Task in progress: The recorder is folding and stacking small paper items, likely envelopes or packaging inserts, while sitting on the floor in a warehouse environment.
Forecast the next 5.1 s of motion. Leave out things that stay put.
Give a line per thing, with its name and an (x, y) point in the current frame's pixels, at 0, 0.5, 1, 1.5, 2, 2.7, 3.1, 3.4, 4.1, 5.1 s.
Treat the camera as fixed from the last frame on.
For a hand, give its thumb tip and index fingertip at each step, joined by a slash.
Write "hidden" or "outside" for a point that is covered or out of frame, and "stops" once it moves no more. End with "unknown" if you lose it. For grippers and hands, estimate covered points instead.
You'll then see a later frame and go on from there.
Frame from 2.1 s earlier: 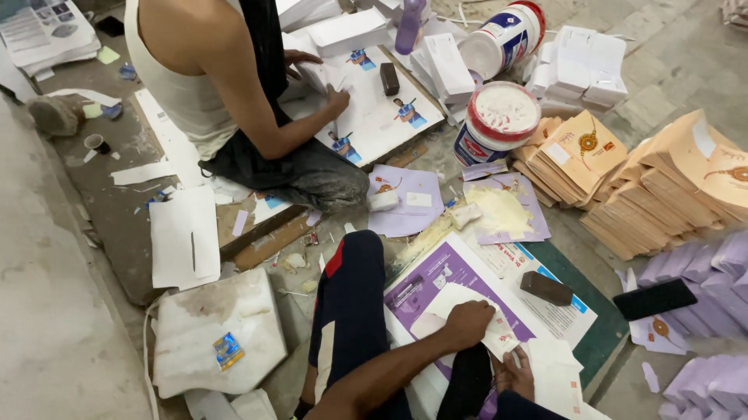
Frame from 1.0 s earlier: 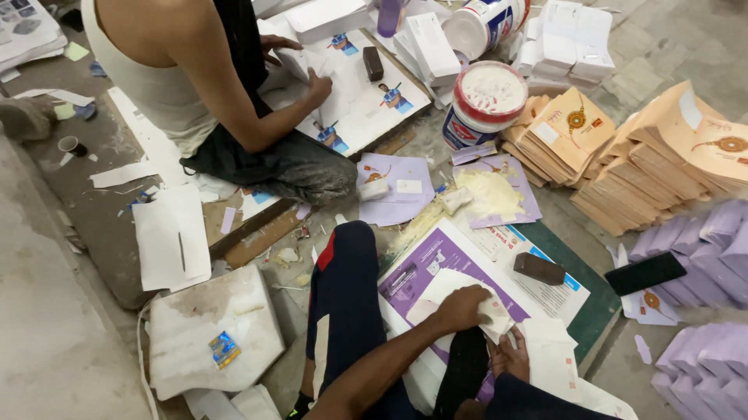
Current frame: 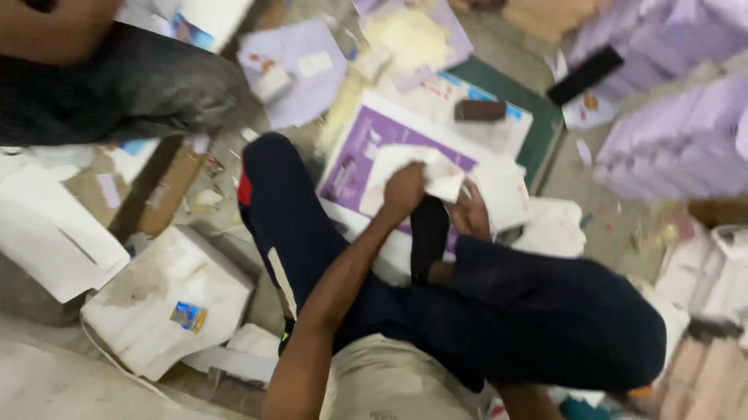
stack of white printed envelopes: (414, 175) (412, 173) (409, 170) (414, 175) (417, 182) (404, 180) (420, 181) (419, 183) (430, 171) (426, 182)
small bunch of white envelopes: (500, 192) (500, 192) (500, 192) (489, 194) (492, 200) (459, 201) (452, 194) hidden hidden hidden
left hand: (434, 185)/(425, 166) (432, 185)/(428, 162) (443, 187)/(432, 153) (435, 184)/(429, 159) (440, 156)/(440, 148) (448, 217)/(448, 207) (429, 207)/(426, 208) (422, 205)/(409, 215) (420, 163)/(414, 159) (424, 177)/(423, 166)
right hand: (454, 200)/(461, 180) (456, 193)/(458, 176) (449, 193)/(448, 180) (487, 193)/(501, 182) (493, 213)/(516, 204) (474, 213)/(474, 204) (465, 205)/(464, 188) (463, 196)/(460, 181) (474, 193)/(475, 176) (452, 197)/(461, 198)

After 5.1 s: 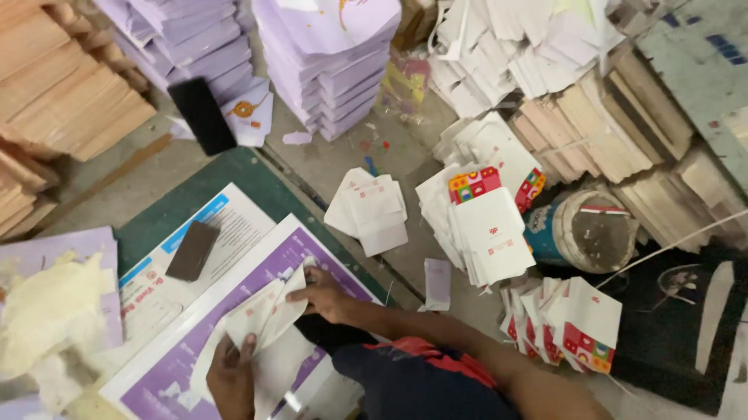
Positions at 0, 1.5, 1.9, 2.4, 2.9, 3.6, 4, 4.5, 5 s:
stack of white printed envelopes: (259, 327) (259, 328) (254, 331) (260, 329) (254, 334) (257, 343) (255, 335) (257, 343) (251, 346)
left hand: (251, 339)/(237, 332) (254, 340)/(237, 332) (260, 337)/(241, 331) (261, 333)/(241, 326) (264, 335)/(241, 327) (259, 334)/(236, 329) (268, 333)/(243, 327) (264, 340)/(245, 333) (262, 338)/(244, 338)

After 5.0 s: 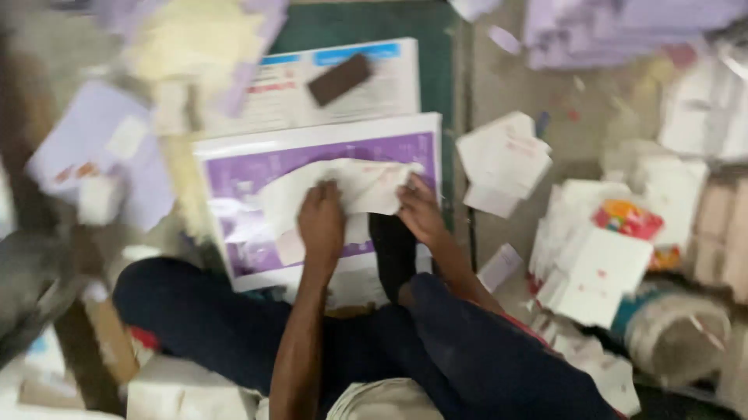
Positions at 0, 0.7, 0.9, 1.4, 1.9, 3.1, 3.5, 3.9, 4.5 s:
stack of white printed envelopes: (339, 196) (360, 191) (357, 191) (350, 192) (349, 192) (342, 199) stops
left hand: (355, 199)/(340, 185) (378, 197)/(361, 176) (378, 199)/(363, 173) (379, 196)/(364, 171) (381, 195)/(365, 174) (376, 193)/(368, 176) (376, 191)/(370, 172) (370, 202)/(365, 179) (364, 208)/(369, 197)
right hand: (399, 190)/(395, 176) (410, 190)/(405, 180) (412, 187)/(407, 178) (411, 187)/(404, 178) (412, 188)/(404, 179) (415, 190)/(402, 179) (429, 197)/(409, 187) (385, 171)/(385, 166) (381, 167)/(392, 151)

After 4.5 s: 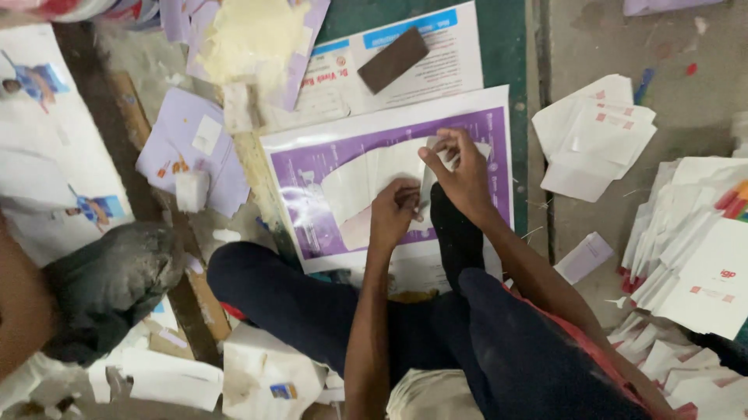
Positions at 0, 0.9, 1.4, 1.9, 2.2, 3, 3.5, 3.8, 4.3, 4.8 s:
stack of white printed envelopes: (386, 187) (384, 192) (409, 166) (401, 159) (402, 162) (412, 163) (396, 152) (412, 156) (392, 160) (397, 169)
left hand: (415, 193)/(418, 181) (427, 127)/(432, 124) (409, 168)/(396, 138) (378, 179)/(346, 165) (380, 180)/(349, 165) (383, 198)/(377, 199) (383, 191)/(375, 190) (349, 198)/(338, 196) (340, 174)/(334, 173) (346, 174)/(342, 174)
right hand: (427, 150)/(438, 131) (418, 192)/(430, 139) (427, 186)/(445, 117) outside outside (420, 165)/(420, 123) (373, 177)/(356, 157) (351, 197)/(329, 184) (389, 124)/(375, 99) (409, 94)/(403, 74)

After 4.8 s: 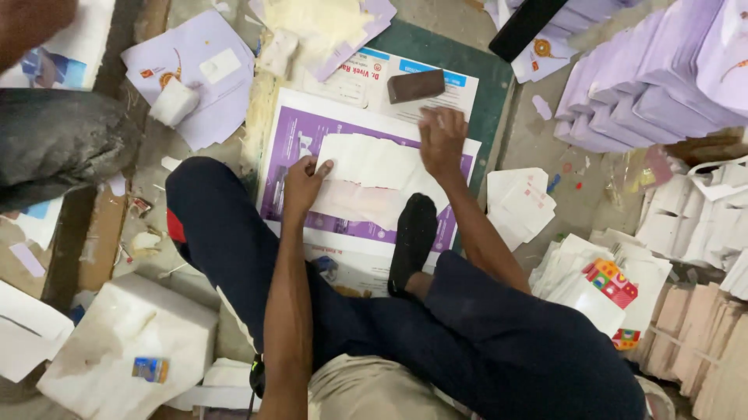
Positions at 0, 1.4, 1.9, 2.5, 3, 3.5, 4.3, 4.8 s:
stack of white printed envelopes: (376, 177) (453, 199) (455, 206) (454, 160) (443, 193) (435, 215) (418, 233) (420, 227)
left hand: (333, 160)/(326, 162) (412, 174)/(432, 151) (405, 162)/(432, 161) (405, 139)/(434, 141) (402, 158)/(424, 174) (406, 164)/(430, 182) (405, 162)/(414, 188) (410, 226)/(398, 240)
right hand: (413, 127)/(417, 111) (520, 193)/(483, 175) (510, 197)/(472, 191) (522, 185)/(483, 180) (508, 193)/(471, 188) (498, 189)/(459, 201) (428, 220)/(435, 207) (446, 204)/(439, 200)

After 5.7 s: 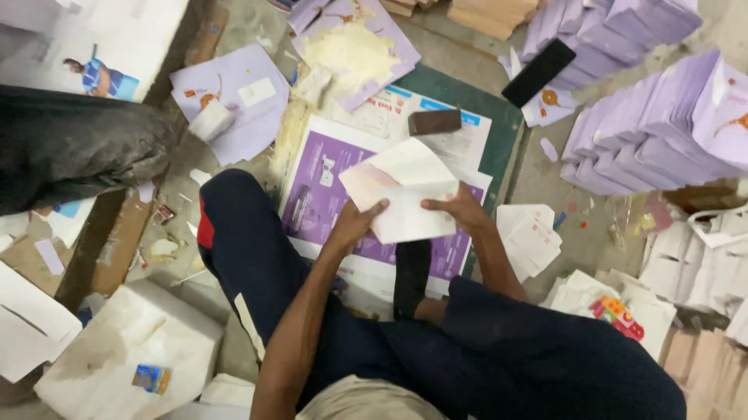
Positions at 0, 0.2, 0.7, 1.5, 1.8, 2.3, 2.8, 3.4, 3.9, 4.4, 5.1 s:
stack of white printed envelopes: (403, 192) (408, 184) (398, 181) (398, 175) (392, 181) (414, 203) (435, 193) (412, 193) (435, 186) (430, 191) (427, 205)
left hand: (390, 205)/(386, 204) (387, 197)/(382, 198) (357, 194)/(349, 191) (357, 194)/(344, 188) (375, 199)/(364, 192) (392, 197)/(387, 189) (391, 195)/(380, 187) (403, 197)/(390, 177) (413, 216)/(403, 167) (405, 220)/(402, 176) (441, 237)/(460, 207)
right hand: (423, 203)/(432, 171) (418, 193)/(429, 162) (423, 190)/(446, 184) (415, 166)/(421, 149) (425, 178)/(430, 150) (438, 204)/(448, 190) (480, 196)/(482, 182) (436, 191)/(434, 187) (435, 215)/(472, 170) (430, 222)/(457, 179) (438, 217)/(447, 199)

